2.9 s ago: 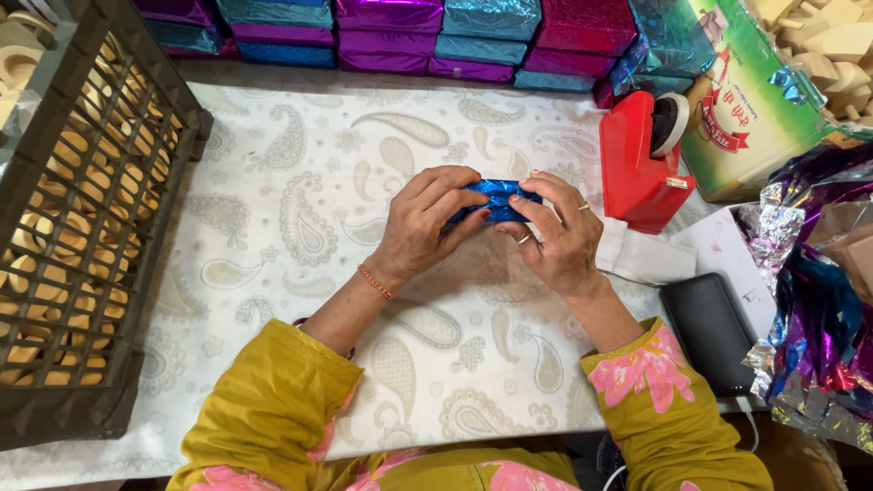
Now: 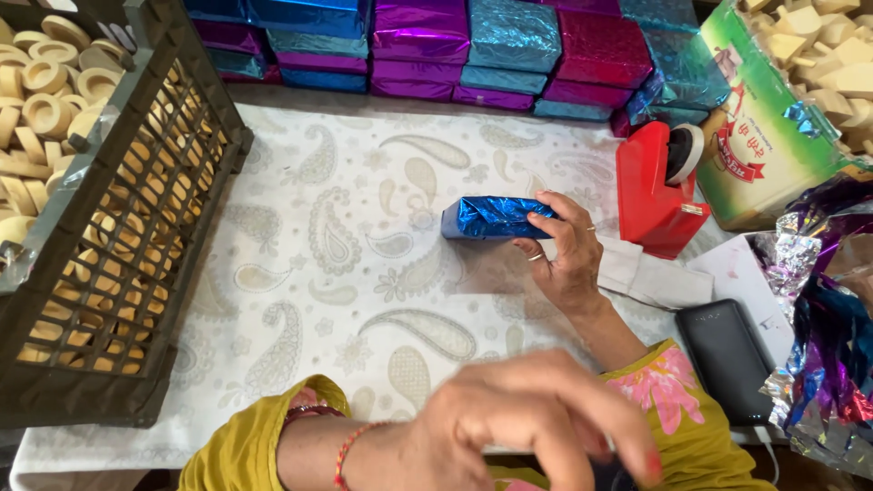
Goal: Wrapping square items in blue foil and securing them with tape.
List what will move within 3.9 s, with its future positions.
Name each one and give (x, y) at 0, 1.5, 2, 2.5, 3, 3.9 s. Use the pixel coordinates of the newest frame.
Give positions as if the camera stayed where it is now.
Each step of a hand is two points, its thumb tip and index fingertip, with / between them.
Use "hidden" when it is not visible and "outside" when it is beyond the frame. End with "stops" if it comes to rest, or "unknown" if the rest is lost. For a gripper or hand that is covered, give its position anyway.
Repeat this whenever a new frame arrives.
blue foil-wrapped box: (499, 218) (510, 206) stops
right hand: (510, 237)/(535, 214) (521, 227)/(539, 205) (524, 225)/(545, 198) (628, 180)/(630, 177) (710, 194)/(709, 190) (699, 190)/(698, 189)

